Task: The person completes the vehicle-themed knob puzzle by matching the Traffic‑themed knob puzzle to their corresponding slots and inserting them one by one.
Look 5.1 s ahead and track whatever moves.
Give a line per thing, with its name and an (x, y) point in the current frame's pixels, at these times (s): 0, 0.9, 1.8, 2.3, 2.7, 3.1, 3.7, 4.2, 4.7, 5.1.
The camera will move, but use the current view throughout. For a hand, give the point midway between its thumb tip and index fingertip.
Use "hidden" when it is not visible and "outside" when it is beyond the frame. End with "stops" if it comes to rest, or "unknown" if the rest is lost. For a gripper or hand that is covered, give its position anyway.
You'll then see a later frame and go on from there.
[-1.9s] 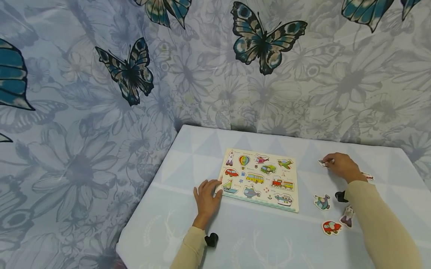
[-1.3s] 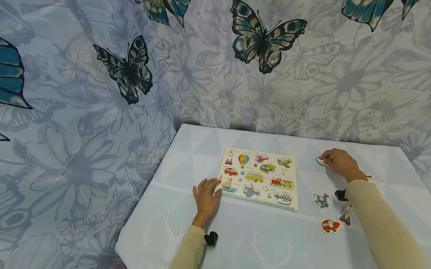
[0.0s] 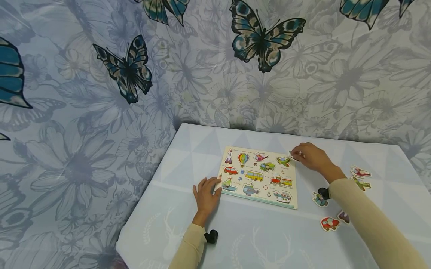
white ship puzzle piece: (295, 156) (279, 166) (279, 190) (282, 196) stops
right hand: (294, 157) (277, 165) (277, 191) (281, 198) (281, 199) (281, 199) (281, 196) (301, 189) (314, 197) (319, 200)

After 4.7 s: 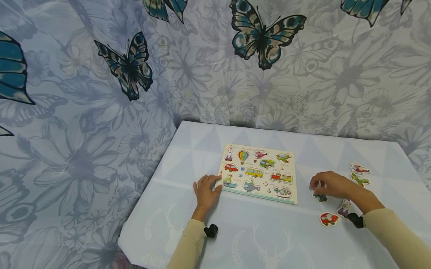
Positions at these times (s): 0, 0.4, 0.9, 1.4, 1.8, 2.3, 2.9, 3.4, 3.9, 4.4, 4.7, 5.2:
blue submarine puzzle piece: (320, 197) (320, 195) (317, 194) (301, 187) (283, 182) (260, 184) (249, 185) stops
right hand: (314, 193) (319, 197) (317, 194) (301, 186) (284, 182) (260, 184) (250, 186) (249, 188) (273, 181) (320, 172) (340, 172) (359, 183)

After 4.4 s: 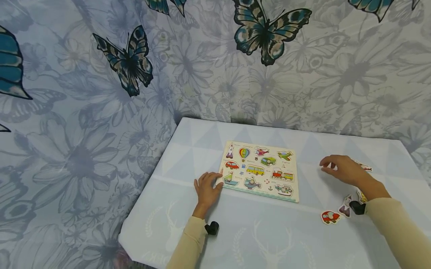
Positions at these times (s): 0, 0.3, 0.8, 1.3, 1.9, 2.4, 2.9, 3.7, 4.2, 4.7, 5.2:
green airplane puzzle piece: (362, 179) (362, 179) (362, 179) (347, 171) (330, 161) (300, 154) (286, 154) stops
right hand: (322, 170) (343, 171) (361, 182) unknown

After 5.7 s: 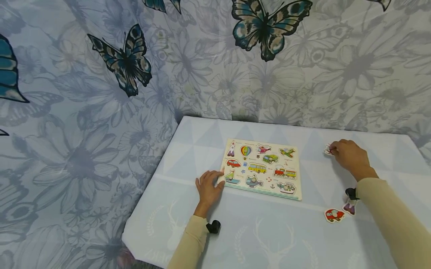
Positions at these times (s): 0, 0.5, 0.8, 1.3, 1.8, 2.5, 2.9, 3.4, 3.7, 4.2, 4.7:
pink helicopter puzzle piece: (331, 150) (292, 145) (273, 145) (263, 149) stops
right hand: (333, 152) (293, 147) (273, 147) (262, 151) (262, 151) (280, 150) (304, 157) (327, 166) (343, 175) (367, 189) (371, 196)

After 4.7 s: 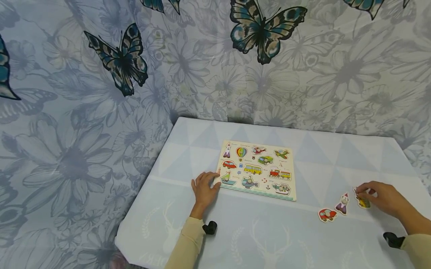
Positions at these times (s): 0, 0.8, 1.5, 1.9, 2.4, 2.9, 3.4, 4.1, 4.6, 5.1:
yellow bus puzzle piece: (363, 198) (362, 195) (338, 182) (320, 175) (291, 169) (270, 167) (254, 168) stops
right hand: (361, 196) (364, 196) (338, 183) (318, 177) (291, 169) (267, 167) (255, 171) (251, 171) (276, 171) (307, 180)

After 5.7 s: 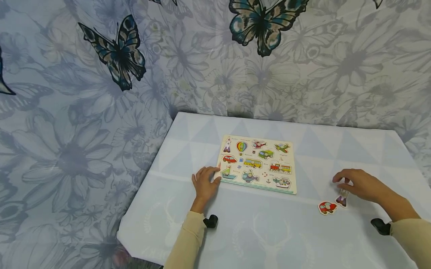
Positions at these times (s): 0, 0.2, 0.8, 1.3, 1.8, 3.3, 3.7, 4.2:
white and purple rocket puzzle piece: (343, 197) (343, 197) (344, 198) (337, 191) (308, 172) (228, 150) stops
right hand: (338, 188) (342, 192) (343, 199) (338, 191) (308, 172) (228, 149) stops

